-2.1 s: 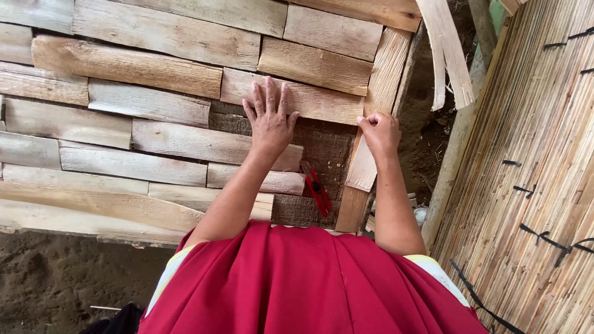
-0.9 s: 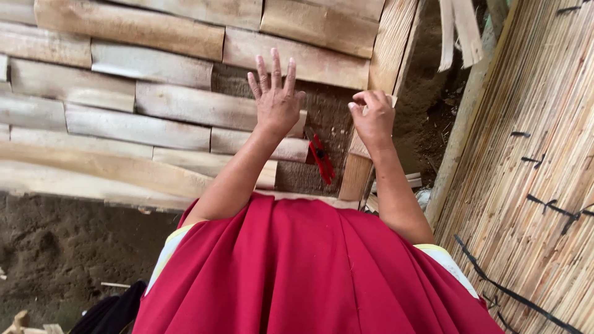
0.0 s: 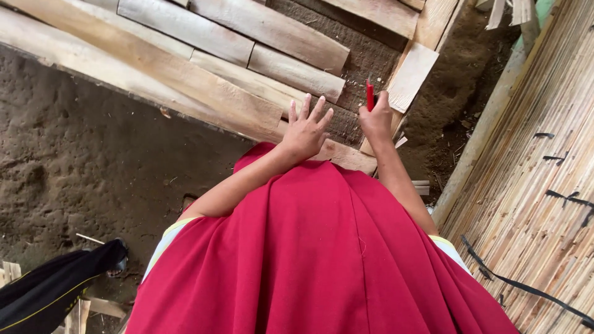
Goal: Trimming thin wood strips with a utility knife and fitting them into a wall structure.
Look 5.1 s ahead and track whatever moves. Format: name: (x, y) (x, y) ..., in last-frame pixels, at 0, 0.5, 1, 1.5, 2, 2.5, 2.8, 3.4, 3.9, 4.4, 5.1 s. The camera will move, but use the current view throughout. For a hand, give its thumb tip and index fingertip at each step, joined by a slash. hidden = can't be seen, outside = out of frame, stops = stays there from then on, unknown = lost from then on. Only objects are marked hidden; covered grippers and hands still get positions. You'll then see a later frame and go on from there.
red utility knife: (370, 96) (327, 118) (341, 126) (406, 137) (452, 131) (451, 137) (431, 136) (421, 138) (419, 139) (386, 134) (385, 132)
long tan wood strip: (153, 58) (183, 86) (172, 96) (182, 99) (254, 107) (271, 140) (268, 123) (261, 105) (262, 97) (253, 94) (255, 93)
left hand: (328, 137)/(331, 112) (301, 136)/(306, 110) (217, 127)/(238, 86) (234, 125)/(253, 87) (301, 135)/(319, 106) (331, 162)/(353, 126) (324, 151)/(344, 123) (309, 139)/(327, 113) (308, 133)/(330, 111) (313, 135)/(331, 111) (325, 132)/(338, 106)
right hand: (361, 111)/(370, 101) (315, 129)/(321, 120) (322, 133)/(331, 126) (384, 139)/(395, 139) (434, 135)/(445, 132) (432, 137)/(447, 134) (417, 141)/(430, 137) (410, 143)/(418, 138) (409, 141)/(416, 136) (377, 146)/(397, 135) (378, 143)/(396, 134)

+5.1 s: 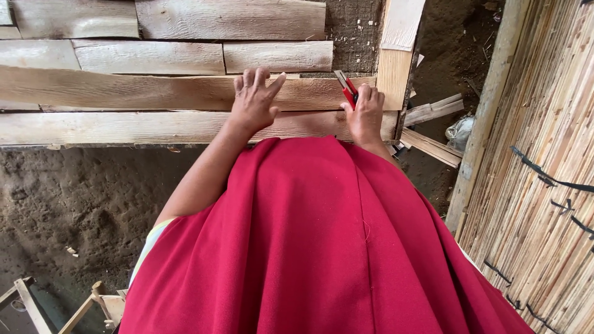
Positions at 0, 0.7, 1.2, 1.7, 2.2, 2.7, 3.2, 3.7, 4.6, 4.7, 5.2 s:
red utility knife: (349, 91) (366, 88) (307, 99) (303, 93) (300, 90) (299, 110) (303, 102) (299, 90) (303, 105) (301, 95) (299, 88)
long tan wood strip: (181, 93) (180, 95) (166, 93) (168, 92) (170, 94) (172, 92) (171, 93) (167, 95) (164, 91) stops
left hand: (278, 111)/(283, 80) (290, 106)/(287, 83) stops
right hand: (342, 107)/(358, 94) (349, 91)/(365, 91) (302, 105)/(313, 104) (298, 106)/(311, 93) (300, 107)/(303, 98) (300, 130)/(302, 120) (298, 115)/(306, 106) (299, 101)/(306, 92) (298, 116)/(307, 112) (297, 108)/(304, 103) (298, 102)/(304, 95)

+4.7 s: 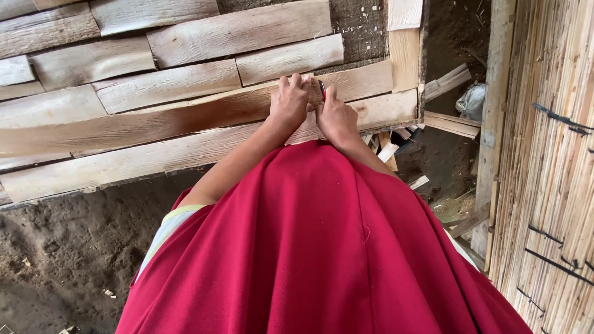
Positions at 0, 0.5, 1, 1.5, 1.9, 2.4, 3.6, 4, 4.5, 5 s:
red utility knife: (323, 92) (319, 85) (319, 98) (325, 104) (319, 87) (318, 85) (339, 99) (331, 81) (342, 76) (366, 67)
long tan wood strip: (190, 116) (188, 117) (190, 116) (190, 114) (187, 117) (187, 118) (194, 115) (187, 120) (193, 131) (177, 140)
left hand: (310, 108)/(306, 80) (308, 107)/(306, 80) (308, 108)/(305, 79) (310, 108)/(305, 79) (306, 109)/(305, 80) (305, 108)/(306, 81) (310, 108)/(306, 79) (310, 110)/(306, 81) (319, 91)/(304, 84) (333, 97)/(317, 95)
right hand: (322, 105)/(327, 99) (320, 99)/(325, 91) (324, 115)/(325, 106) (322, 117)/(329, 111) (317, 101)/(325, 88) (317, 99)/(326, 88) (338, 109)/(344, 98) (327, 88)/(334, 74) (335, 81)/(344, 74) (348, 84)/(352, 75)

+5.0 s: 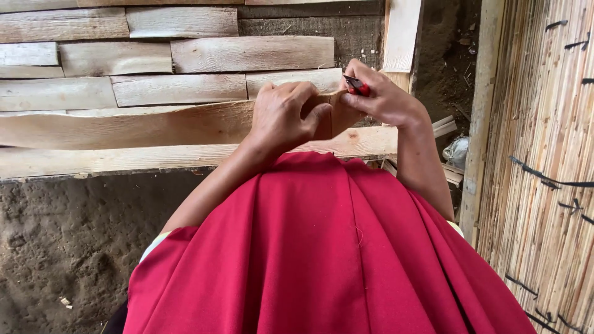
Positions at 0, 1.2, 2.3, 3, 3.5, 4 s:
red utility knife: (358, 87) (304, 132) (365, 112) (359, 110) (360, 112) (375, 119)
long tan wood strip: (181, 125) (145, 72) (225, 120) (233, 143) (232, 145) (228, 160)
left hand: (327, 109)/(313, 105) (275, 127)/(263, 156) (326, 117)/(322, 111) (341, 141)/(343, 146) (330, 120)/(315, 106) (336, 116)/(327, 103)
right hand: (342, 100)/(345, 93) (308, 100)/(307, 117) (353, 118)/(361, 105) (350, 123)/(358, 106) (348, 122)/(359, 106) (370, 117)/(371, 107)

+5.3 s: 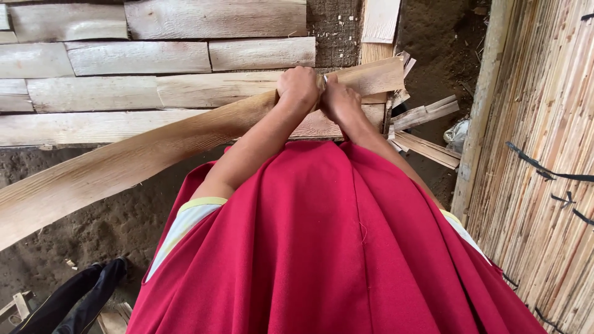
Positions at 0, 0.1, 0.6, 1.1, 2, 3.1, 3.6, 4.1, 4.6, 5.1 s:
red utility knife: (326, 82) (326, 82) (328, 75) (334, 92) (331, 75) (333, 85) (338, 97) (338, 97) (346, 107) (421, 76)
long tan wood strip: (181, 141) (179, 141) (185, 150) (190, 146) (192, 147) (191, 144) (189, 142) (192, 123) (195, 127) (190, 120)
left hand: (311, 85)/(307, 86) (309, 85)/(305, 87) (309, 78)/(307, 81) (310, 77)/(310, 73) (308, 74)/(308, 78) (310, 80)/(310, 81) (323, 79)/(308, 73) (323, 91)/(307, 73) (328, 93)/(309, 73) (327, 98)/(306, 73)
right hand: (319, 92)/(330, 90) (324, 94)/(330, 91) (326, 88)/(332, 83) (341, 107)/(335, 81) (330, 84)/(337, 82) (340, 98)/(339, 93) (341, 111)/(344, 106) (339, 112)/(344, 108) (345, 113)/(349, 114) (405, 66)/(416, 68)

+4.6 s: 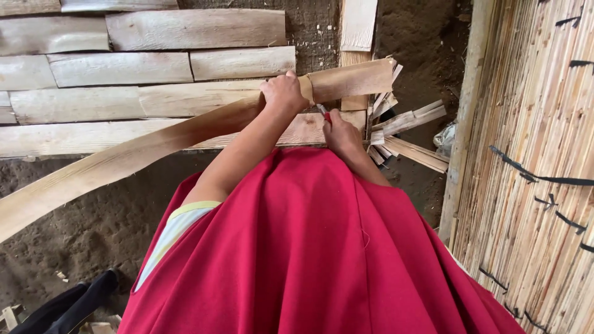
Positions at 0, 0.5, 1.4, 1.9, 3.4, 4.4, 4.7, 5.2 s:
red utility knife: (326, 115) (397, 83) (365, 60) (365, 89) (367, 82) (307, 123) (296, 123) (294, 123)
long tan wood strip: (176, 138) (170, 132) (98, 144) (83, 130) (89, 141) (105, 171) (104, 190) (110, 194)
left hand: (308, 102)/(289, 83) (305, 107)/(284, 84) (252, 89)/(225, 43) (238, 121)/(242, 52) (241, 112)/(244, 88) (275, 105)/(264, 45) (275, 103)/(259, 46) (281, 100)/(258, 49)
right hand: (325, 122)/(329, 122) (381, 75)/(392, 76) (345, 45)/(349, 44) (365, 72)/(363, 72) (371, 56)/(364, 70) (320, 82)/(296, 73) (310, 83)/(287, 96) (311, 83)/(284, 101)

